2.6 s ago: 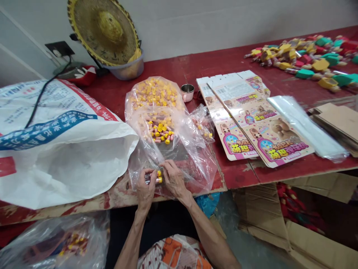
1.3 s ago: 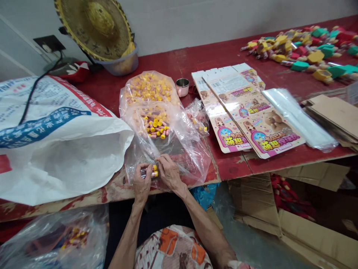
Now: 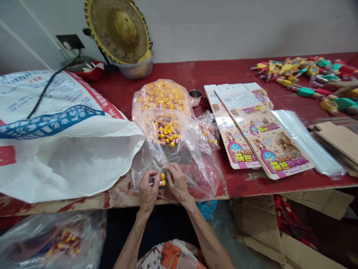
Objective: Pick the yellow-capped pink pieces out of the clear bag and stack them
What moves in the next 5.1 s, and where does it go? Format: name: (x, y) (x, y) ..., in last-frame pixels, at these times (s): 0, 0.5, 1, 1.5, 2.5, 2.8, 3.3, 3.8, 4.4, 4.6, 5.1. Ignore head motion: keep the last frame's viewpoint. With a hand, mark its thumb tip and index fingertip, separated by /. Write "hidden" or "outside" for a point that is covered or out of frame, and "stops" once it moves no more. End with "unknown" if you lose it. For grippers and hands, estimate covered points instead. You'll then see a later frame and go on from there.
bunch of yellow-capped pink pieces: (159, 180) (161, 179) (162, 179) hidden hidden (164, 185) (171, 162) (162, 176) (157, 181) stops
single yellow-capped pink piece: hidden hidden hidden hidden (179, 149) (176, 155) (177, 156) (178, 157) (169, 165) (168, 164) (164, 165)
left hand: (159, 173)/(158, 176) (162, 170)/(163, 173) (161, 169)/(162, 173) (161, 172)/(167, 169) (157, 175)/(162, 176) (161, 173)/(161, 159) (169, 153)/(171, 154) (161, 164)/(161, 164) (156, 171)/(159, 170) stops
right hand: (169, 171)/(161, 170) (176, 168)/(168, 162) (176, 165)/(170, 164) (185, 155)/(181, 150) (178, 150)/(175, 148) (176, 159)/(172, 156) (178, 157)/(174, 156) (179, 157)/(176, 154) (169, 166)/(164, 164) (167, 164)/(164, 162) (165, 167)/(160, 165)

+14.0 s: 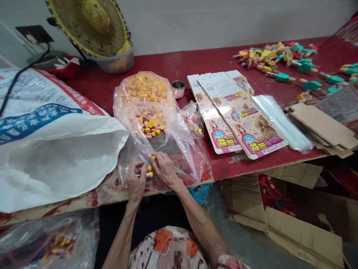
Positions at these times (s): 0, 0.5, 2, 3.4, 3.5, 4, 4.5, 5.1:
bunch of yellow-capped pink pieces: (147, 172) (147, 172) (148, 174) (142, 180) (142, 180) (140, 185) (134, 177) (132, 173)
single yellow-capped pink piece: (152, 158) (152, 158) (152, 157) (142, 164) (143, 163) (141, 163) (142, 165) (149, 161)
left hand: (145, 163)/(143, 165) (145, 163)/(143, 165) (146, 164)/(145, 165) (141, 170)/(143, 170) (141, 170)/(143, 170) (140, 172)/(141, 172) (131, 166)/(131, 167) (134, 169)/(136, 171)
right hand: (152, 158)/(149, 157) (153, 159)/(149, 156) (152, 158)/(148, 156) (145, 164)/(139, 162) (145, 163)/(138, 161) (148, 163)/(136, 154) (146, 165)/(140, 164) (150, 163)/(144, 158)

